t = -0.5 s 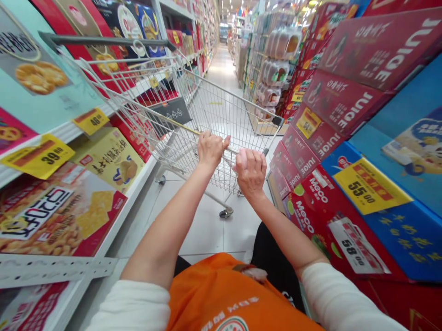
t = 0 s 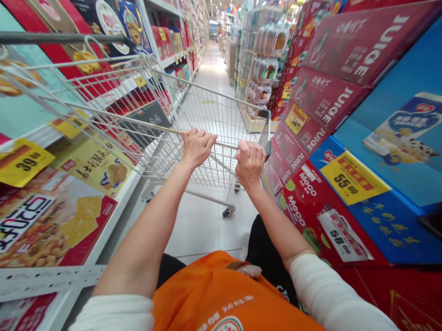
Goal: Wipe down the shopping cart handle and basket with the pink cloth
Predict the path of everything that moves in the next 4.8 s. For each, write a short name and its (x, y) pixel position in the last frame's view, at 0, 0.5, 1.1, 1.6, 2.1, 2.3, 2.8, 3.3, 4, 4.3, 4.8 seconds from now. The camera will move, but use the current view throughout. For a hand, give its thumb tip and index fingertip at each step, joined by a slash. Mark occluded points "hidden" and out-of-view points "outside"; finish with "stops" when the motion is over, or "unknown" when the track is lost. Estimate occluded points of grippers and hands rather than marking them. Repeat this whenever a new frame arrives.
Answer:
metal wire shopping cart: (160, 127) (159, 130) (154, 130) (161, 130) (170, 132) (174, 130) (162, 129) (162, 129) (170, 140) (175, 145) (185, 147)
pink cloth: (244, 150) (245, 149) (245, 154) (246, 164) (252, 168) (257, 160) (252, 152) (242, 150) (274, 158) (241, 157) (241, 163)
left hand: (214, 137)/(212, 146) (218, 141)/(213, 150) (217, 142)/(213, 150) (217, 143)/(212, 151) (249, 152)/(250, 151) (246, 145)/(249, 151) (210, 142)/(206, 141) (203, 141)/(196, 147) (232, 145)/(226, 151) (251, 140)/(243, 151) (244, 140)/(239, 149)
right hand: (235, 154)/(235, 144) (238, 154)/(239, 143) (235, 168)/(233, 163) (239, 171)/(238, 167) (247, 174)/(243, 168) (250, 171)/(246, 163) (253, 161)/(247, 151) (242, 155)/(233, 145) (266, 167)/(275, 153) (238, 165)/(235, 159) (238, 167)/(235, 161)

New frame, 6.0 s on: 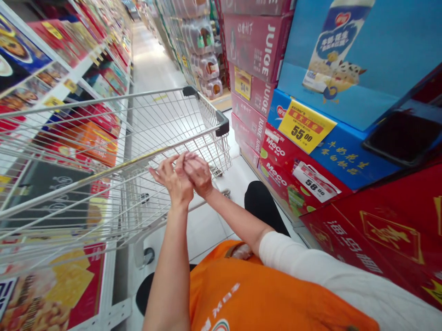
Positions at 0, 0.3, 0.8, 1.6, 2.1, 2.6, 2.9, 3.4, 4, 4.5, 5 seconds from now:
metal wire shopping cart: (116, 165) (117, 165) (122, 165) (124, 163) (133, 163) (138, 161) stops
pink cloth: (189, 161) (228, 153) (218, 154) (196, 178) (206, 166) (206, 170) (232, 158) (219, 157) (223, 172) (229, 162) (214, 164)
left hand: (178, 166)/(185, 153) (175, 167)/(184, 154) (174, 169)/(184, 154) (183, 177)/(192, 170) (186, 175)/(192, 167) (188, 173)/(192, 167) (189, 173)/(192, 166) (190, 174)/(192, 167) (193, 175)/(191, 166) stops
right hand: (192, 169)/(189, 163) (225, 159)/(222, 151) (213, 160)/(209, 155) (201, 173)/(196, 169) (208, 168)/(205, 164) (207, 170)/(204, 164) (234, 160)/(230, 152) (219, 164)/(214, 159) (220, 171)/(215, 166) (231, 167)/(225, 160) (215, 169)/(211, 165)

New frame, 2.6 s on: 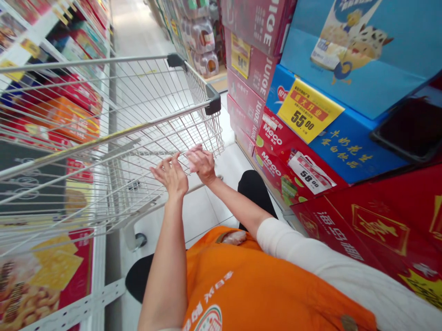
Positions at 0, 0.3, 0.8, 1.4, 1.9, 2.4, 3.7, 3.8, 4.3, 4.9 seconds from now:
metal wire shopping cart: (109, 145) (107, 146) (109, 143) (111, 147) (113, 145) (109, 145) (9, 174) (8, 177) outside outside
pink cloth: (195, 157) (224, 145) (210, 144) (213, 160) (220, 150) (204, 152) (131, 141) (174, 122) (116, 145) (103, 147)
left hand: (172, 161)/(178, 153) (174, 161)/(178, 153) (175, 162)/(178, 154) (179, 163)/(178, 153) (179, 163)/(178, 153) (179, 164)/(178, 153) (50, 162)/(52, 159) (53, 163)/(55, 159) (70, 159)/(80, 153) (30, 174)/(41, 165)
right hand: (196, 157)/(192, 150) (225, 148)/(221, 139) (209, 151)/(204, 146) (210, 159)/(205, 154) (223, 155)/(217, 147) (205, 157)/(200, 153) (140, 145)/(120, 138) (174, 128)/(160, 117) (129, 149)/(100, 142) (118, 147)/(87, 137)

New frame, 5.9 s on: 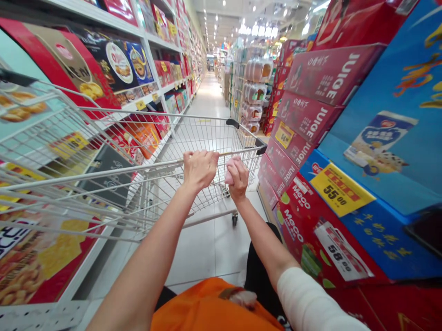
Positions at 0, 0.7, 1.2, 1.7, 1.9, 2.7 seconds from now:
metal wire shopping cart: (135, 165) (131, 170) (136, 173) (135, 168) (140, 168) (146, 166)
pink cloth: (231, 172) (219, 170) (225, 178) (229, 175) (224, 168) (222, 175)
left hand: (217, 153)/(217, 161) (208, 154)/(211, 162) (204, 155)/(207, 163) (199, 155)/(204, 160) (199, 157)/(206, 157) (219, 173)/(219, 164)
right hand: (228, 172)/(225, 166) (220, 172)/(214, 167) (224, 176)/(218, 171) (232, 175)/(224, 170) (227, 174)/(220, 167) (220, 183)/(215, 177)

